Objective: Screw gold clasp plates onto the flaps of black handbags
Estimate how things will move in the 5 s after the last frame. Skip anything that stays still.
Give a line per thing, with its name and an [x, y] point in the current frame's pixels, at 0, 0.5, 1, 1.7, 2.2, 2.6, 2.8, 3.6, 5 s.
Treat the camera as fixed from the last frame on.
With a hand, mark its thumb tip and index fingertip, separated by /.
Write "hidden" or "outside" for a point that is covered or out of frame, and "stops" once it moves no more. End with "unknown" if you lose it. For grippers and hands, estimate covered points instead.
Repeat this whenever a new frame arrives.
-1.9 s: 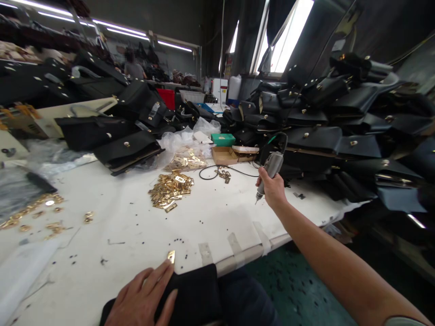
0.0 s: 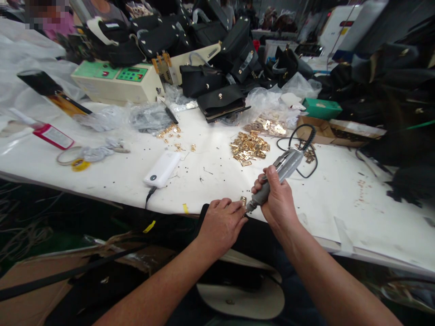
gray electric screwdriver: [276, 178] [276, 179] [281, 174] [265, 165] [259, 167] [260, 166] [263, 168] [286, 175] [271, 178]
right hand: [270, 166]/[267, 174] [269, 168]/[265, 175] [272, 164]/[270, 173] [244, 166]/[246, 170] [238, 172]/[243, 184] [238, 173]/[243, 182] [240, 174]/[244, 180] [276, 173]/[270, 170] [262, 175]/[257, 172]

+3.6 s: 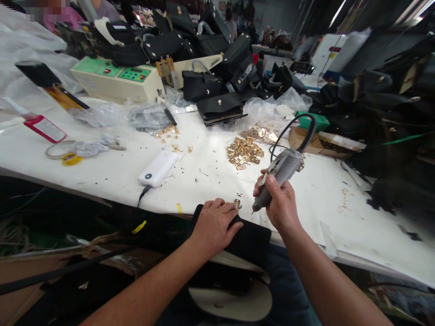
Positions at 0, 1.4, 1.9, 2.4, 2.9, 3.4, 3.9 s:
gray electric screwdriver: [277, 178] [264, 181] [266, 181] [267, 181] [270, 176] [261, 176] [236, 174]
right hand: [268, 176]/[263, 174] [256, 178]/[251, 175] [261, 177]/[255, 175] [261, 177]/[255, 175] [256, 172]/[257, 170] [242, 177]/[244, 174] [220, 184]/[227, 189]

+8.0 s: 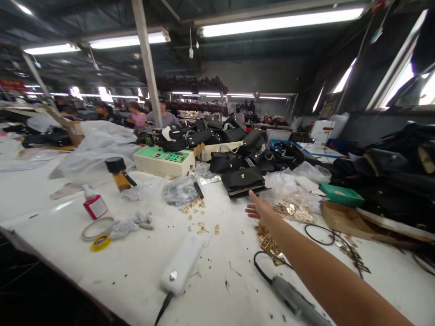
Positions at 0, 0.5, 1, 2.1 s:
black handbag: [243, 182] [244, 177] outside outside
right hand: [249, 191]/[249, 199] [258, 180]/[257, 179] unknown

